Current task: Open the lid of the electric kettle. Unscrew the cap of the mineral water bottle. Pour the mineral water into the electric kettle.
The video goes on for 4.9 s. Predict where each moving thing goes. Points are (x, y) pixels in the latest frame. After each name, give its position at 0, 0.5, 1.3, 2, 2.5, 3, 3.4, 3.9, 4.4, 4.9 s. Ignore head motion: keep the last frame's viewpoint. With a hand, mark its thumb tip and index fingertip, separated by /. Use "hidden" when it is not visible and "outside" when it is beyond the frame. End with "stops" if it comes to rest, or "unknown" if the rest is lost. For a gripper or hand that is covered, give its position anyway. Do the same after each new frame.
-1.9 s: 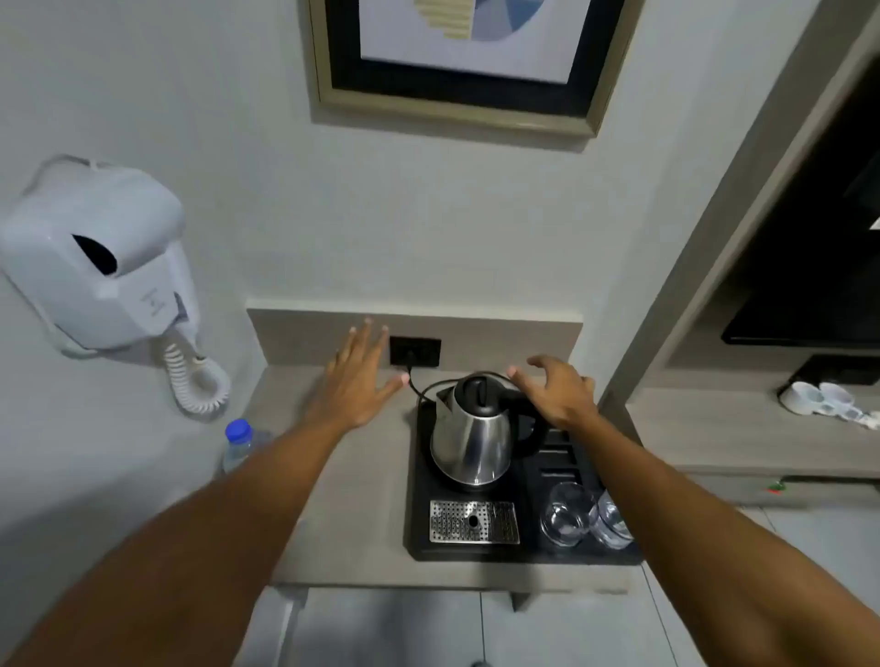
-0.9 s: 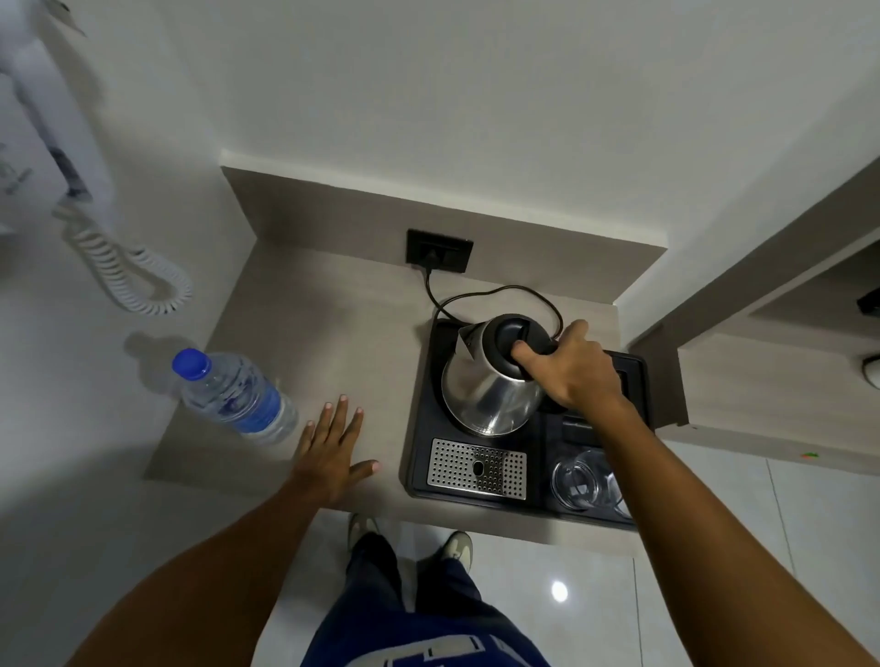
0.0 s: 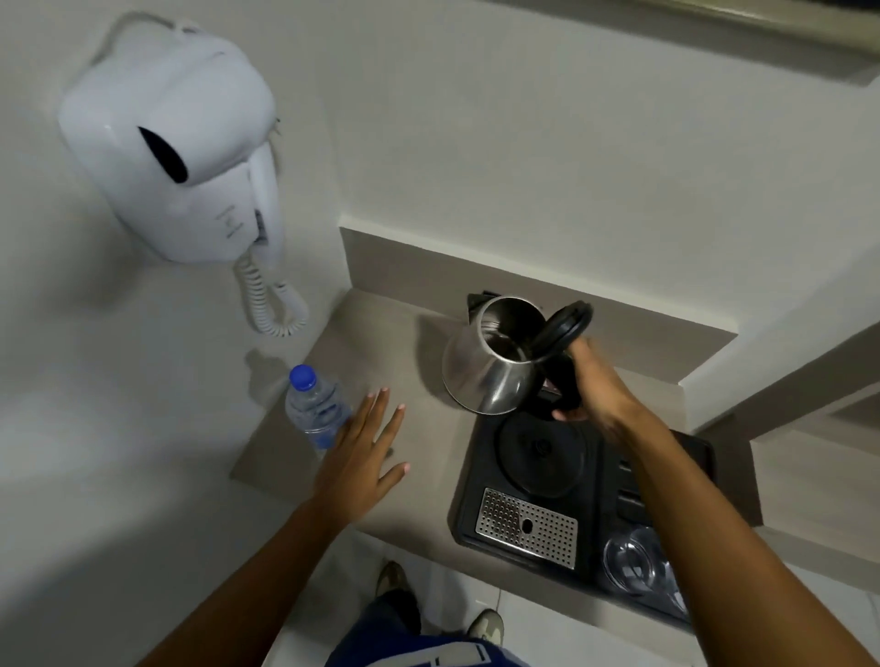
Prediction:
stainless steel electric kettle with black lid: (495, 358) (419, 393) (420, 388) (417, 387) (420, 384) (430, 385) (433, 384) (432, 386) (431, 385) (423, 385)
clear plastic water bottle with blue label: (319, 413) (319, 413) (319, 413) (319, 413) (328, 409) (362, 410) (360, 423) (357, 417) (358, 412) (352, 383)
small blue bottle cap: (303, 377) (349, 410) (409, 453) (400, 470) stops
left hand: (410, 460)/(398, 400) (319, 380)/(324, 362) (406, 456)/(408, 442) (351, 440)/(291, 419) (356, 420)/(339, 406) (382, 429)/(364, 402) (381, 442)/(357, 402) (373, 435)/(349, 392) (373, 432)/(350, 391) (373, 415)/(344, 390)
right hand: (553, 327)/(542, 347) (455, 346)/(462, 363) (460, 346)/(462, 359) (461, 346)/(460, 358) (462, 342)/(463, 359) (463, 349)/(467, 368) stops

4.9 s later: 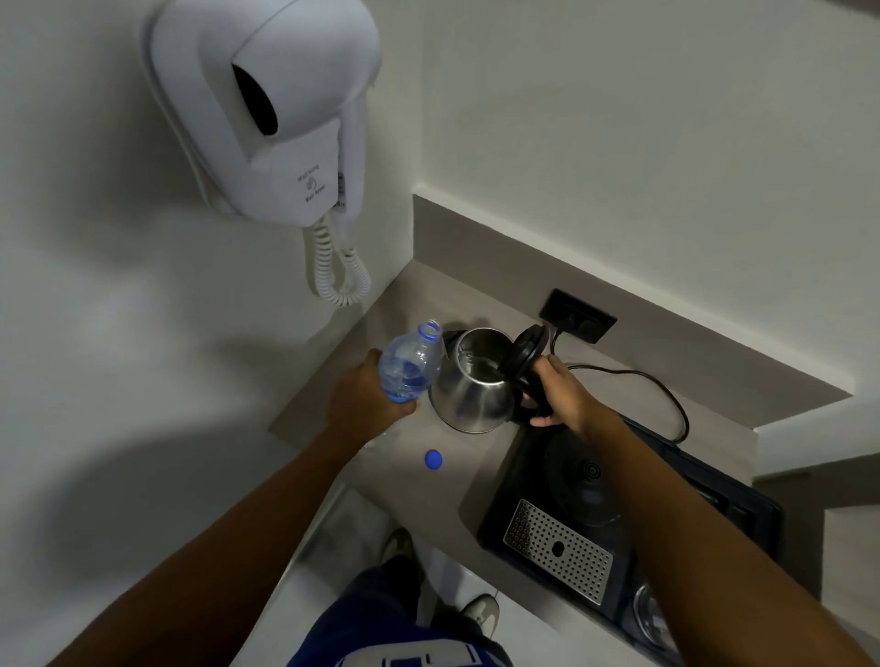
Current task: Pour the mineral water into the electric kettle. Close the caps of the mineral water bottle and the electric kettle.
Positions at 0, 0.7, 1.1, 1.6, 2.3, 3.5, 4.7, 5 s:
stainless steel electric kettle with black lid: (476, 382) (472, 382) (473, 379) (473, 379) (474, 383) (517, 388) (633, 480) (627, 472)
clear plastic water bottle with blue label: (406, 371) (361, 392) stops
small blue bottle cap: (433, 459) (433, 459) (435, 461) (422, 419) (352, 355) stops
left hand: (419, 405)/(393, 372) (395, 419)/(344, 388) (438, 486)/(435, 455) (424, 426)/(426, 395) (353, 364)/(352, 345) (533, 387)/(536, 336) (654, 473)/(660, 427) (640, 455)/(644, 410)
right hand: (526, 355)/(522, 367) (525, 353)/(518, 365) (527, 357)/(523, 363) (527, 352)/(520, 362) (529, 352)/(522, 362) (554, 400)/(586, 386) (678, 494)/(709, 486) (674, 474)/(696, 457)

